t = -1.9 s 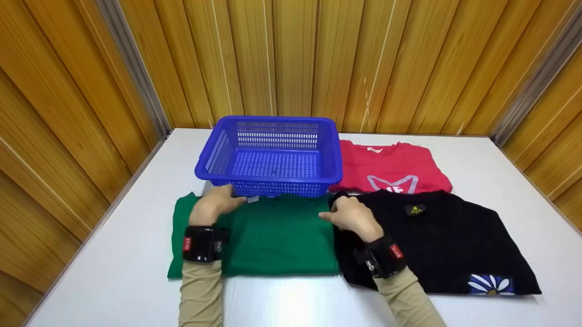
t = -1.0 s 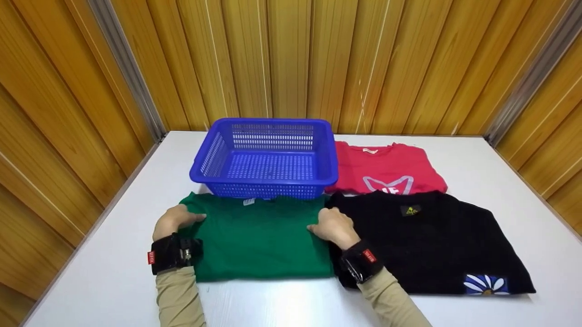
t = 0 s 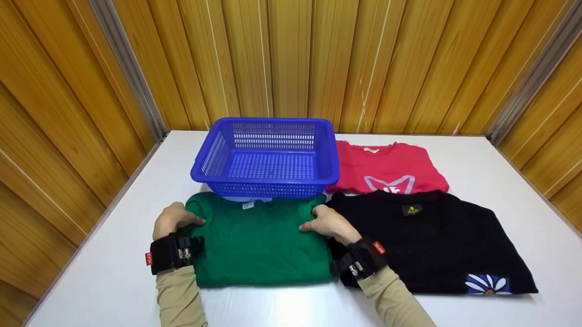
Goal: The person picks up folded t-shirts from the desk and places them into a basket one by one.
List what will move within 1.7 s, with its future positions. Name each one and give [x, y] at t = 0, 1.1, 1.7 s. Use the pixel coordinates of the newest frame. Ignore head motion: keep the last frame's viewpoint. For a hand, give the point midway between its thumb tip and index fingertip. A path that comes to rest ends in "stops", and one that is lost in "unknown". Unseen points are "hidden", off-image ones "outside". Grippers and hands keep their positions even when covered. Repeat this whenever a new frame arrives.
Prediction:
green folded t-shirt: [256, 243] [266, 234] [281, 199]
left hand: [198, 223] [203, 219] [218, 185]
right hand: [310, 230] [332, 221] [350, 194]

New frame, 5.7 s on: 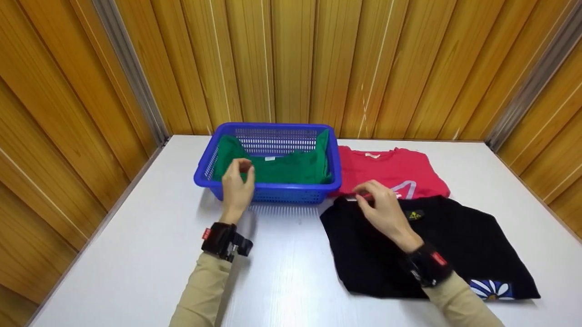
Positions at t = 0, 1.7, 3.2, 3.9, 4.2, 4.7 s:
black t-shirt with daisy print: [429, 245] [423, 248] [419, 258] [420, 252] [420, 241] [410, 212]
left hand: [257, 167] [344, 234] [366, 242] [374, 240] [374, 228] [355, 199]

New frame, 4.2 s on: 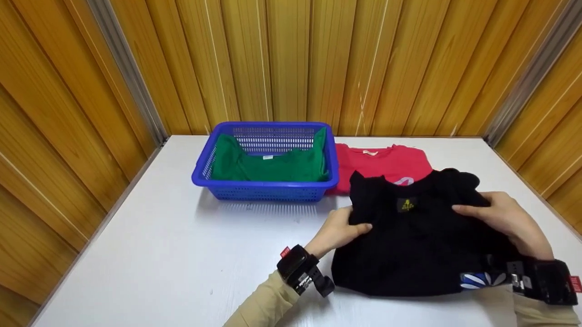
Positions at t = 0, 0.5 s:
black t-shirt with daisy print: [416, 237] [406, 208]
left hand: [371, 225] [352, 197]

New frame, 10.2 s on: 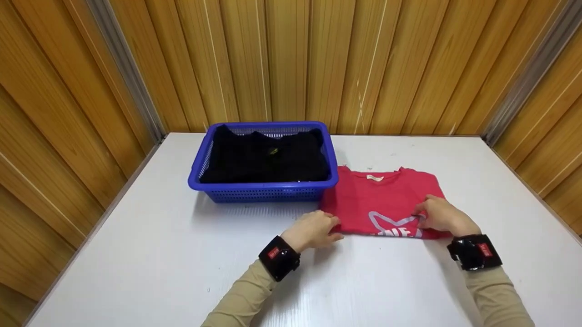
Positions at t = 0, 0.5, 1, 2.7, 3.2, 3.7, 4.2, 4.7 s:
red t-shirt with star print: [387, 203] [389, 214] [389, 218] [390, 227] [389, 230] [396, 233] [408, 217] [402, 195]
left hand: [343, 237] [347, 234] [347, 239] [338, 215] [344, 215] [353, 210] [365, 198] [350, 183]
right hand: [421, 225] [421, 211] [420, 219] unknown

